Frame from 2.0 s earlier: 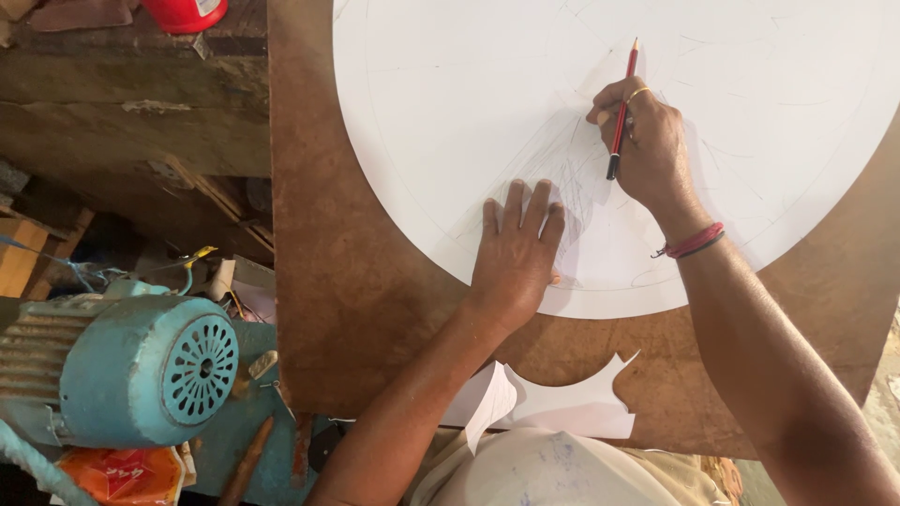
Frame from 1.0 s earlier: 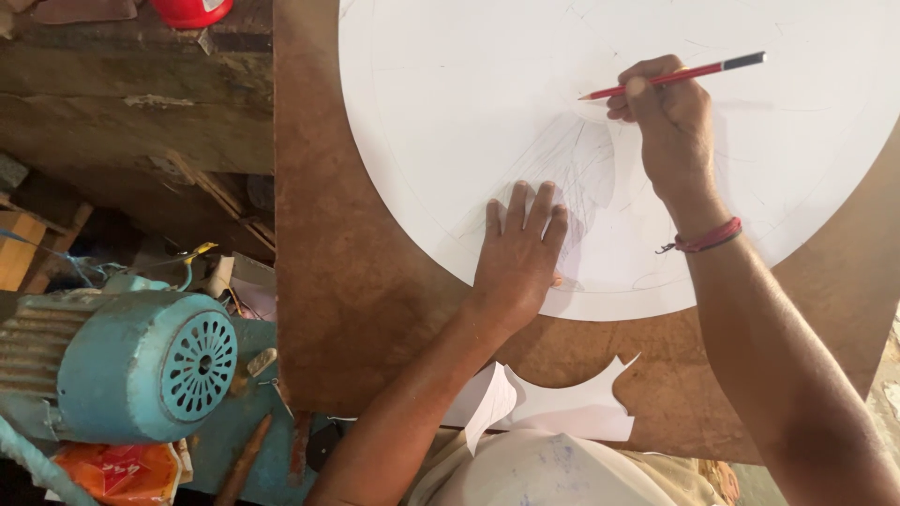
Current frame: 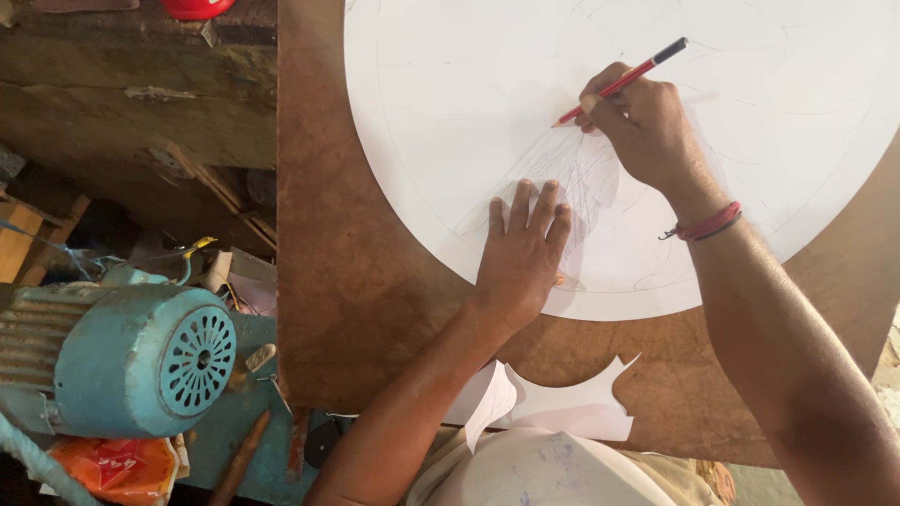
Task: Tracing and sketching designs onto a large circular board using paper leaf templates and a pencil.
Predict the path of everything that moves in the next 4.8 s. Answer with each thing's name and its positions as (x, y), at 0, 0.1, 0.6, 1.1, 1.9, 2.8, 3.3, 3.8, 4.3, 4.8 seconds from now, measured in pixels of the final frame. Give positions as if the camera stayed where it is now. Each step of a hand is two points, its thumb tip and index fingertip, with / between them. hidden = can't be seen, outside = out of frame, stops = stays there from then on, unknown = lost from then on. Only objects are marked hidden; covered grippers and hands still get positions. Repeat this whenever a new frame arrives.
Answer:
red pencil with black end: (620, 83) (613, 86) (634, 75) (652, 73) (692, 75) (660, 127) (687, 153) (655, 178) (627, 228) (632, 238)
right hand: (591, 96)/(588, 103) (585, 100)/(583, 108) (602, 93)/(599, 100) (616, 86)/(614, 90) (641, 88)/(635, 92) (629, 128)/(625, 133) (649, 147)/(643, 146) (622, 175)/(622, 173) (600, 222)/(604, 214) (602, 229)/(604, 223)

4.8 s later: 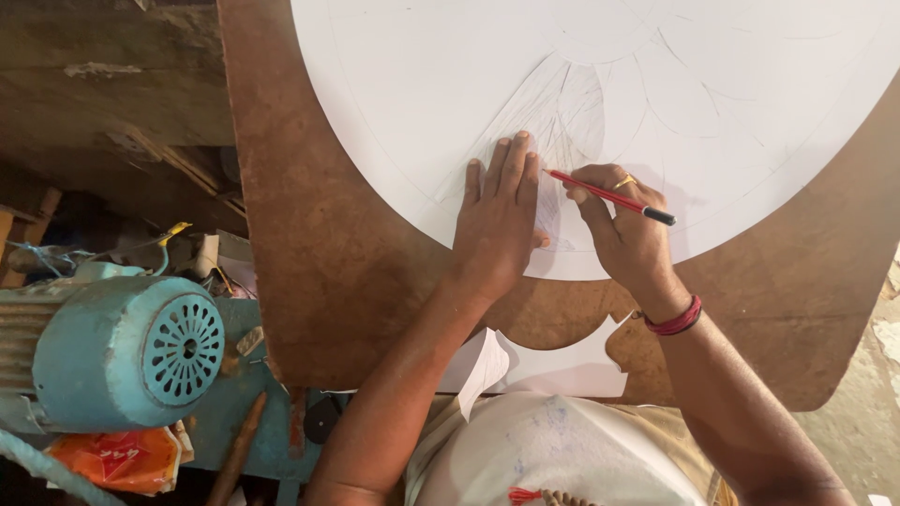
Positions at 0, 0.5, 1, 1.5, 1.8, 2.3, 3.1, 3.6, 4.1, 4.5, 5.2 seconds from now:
red pencil with black end: (607, 195) (596, 252) (650, 238) (663, 182) (647, 193) (613, 258) (641, 263) (649, 276) (639, 279) (653, 272) (628, 223)
left hand: (545, 240)/(527, 153) (551, 246)/(530, 153) (546, 239)/(532, 150) (543, 236)/(561, 168) stops
right hand: (576, 189)/(578, 183) (574, 246)/(572, 239) (601, 238)/(598, 228) (633, 171)/(632, 165) (618, 181)/(622, 174) (592, 244)/(593, 227) (605, 257)/(602, 250) (612, 265)/(609, 255) (605, 266)/(601, 258) (616, 265)/(612, 255) (591, 224)/(594, 214)

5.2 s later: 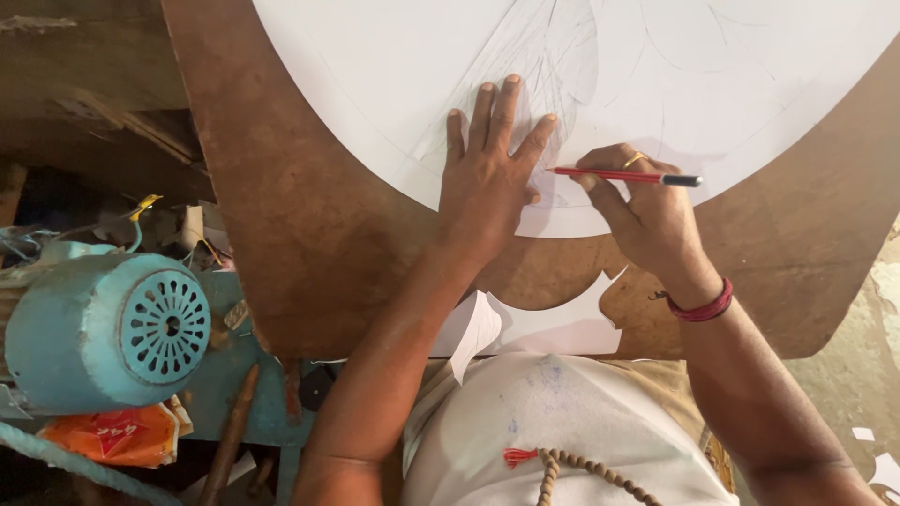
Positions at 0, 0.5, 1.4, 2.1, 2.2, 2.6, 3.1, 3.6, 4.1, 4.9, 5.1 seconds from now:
red pencil with black end: (623, 176) (630, 159) (658, 91) (678, 99) (674, 102) (646, 123) (688, 47) (666, 74) (641, 60) outside outside
left hand: (531, 195)/(549, 118) (535, 197)/(550, 120) (534, 197)/(547, 117) (525, 193)/(564, 97) (524, 192)/(564, 99) (518, 176)/(562, 99) (524, 181)/(564, 97) (525, 176)/(563, 97) (524, 181)/(561, 99) (523, 159)/(544, 102) (523, 161)/(544, 103)
right hand: (584, 180)/(587, 168) (589, 167)/(593, 157) (614, 102)/(622, 101) (637, 94)/(642, 92) (634, 97)/(640, 92) (613, 117)/(620, 114) (650, 39)/(654, 29) (630, 57)/(633, 51) (613, 46)/(611, 32) (579, 2)/outside outside

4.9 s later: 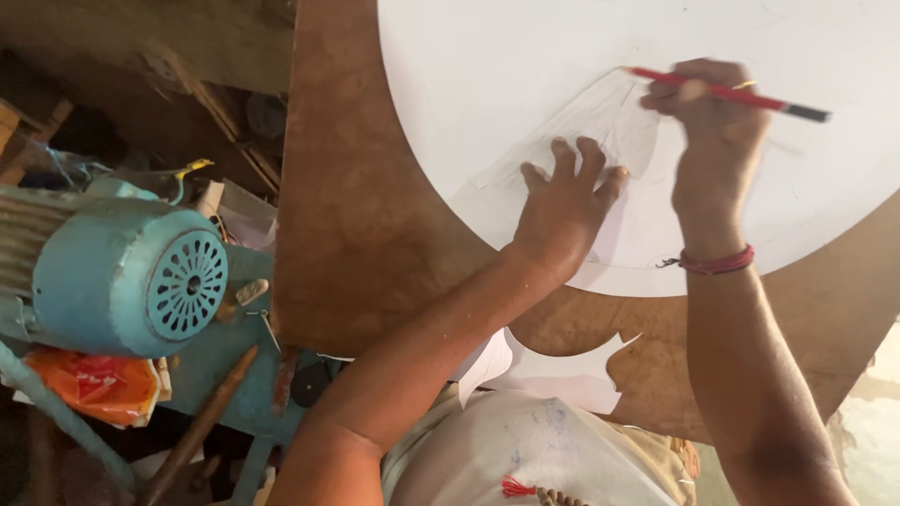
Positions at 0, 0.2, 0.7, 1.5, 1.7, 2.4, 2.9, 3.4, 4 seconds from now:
red pencil with black end: (724, 91) (760, 85) (676, 113) (667, 109) (674, 109) (677, 113) (677, 110) (695, 109) (706, 170)
paper leaf template with pencilled veins: (586, 149) (586, 149) (586, 149) (586, 149) (597, 136) (599, 136) (598, 134) (602, 134) (612, 122)
left hand: (581, 209)/(615, 163) (580, 211)/(614, 164) (576, 213)/(613, 160) (571, 235)/(585, 177) (552, 216)/(547, 167) (495, 174)/(488, 165) (497, 175)/(502, 152) (535, 130)/(570, 101) (527, 133)/(568, 98)
right hand: (678, 88)/(674, 78) (720, 77)/(718, 73) (646, 106)/(646, 104) (649, 103)/(635, 101) (652, 103)/(640, 104) (651, 106)/(641, 107) (653, 107)/(642, 107) (662, 99)/(649, 95) (676, 177)/(690, 149)

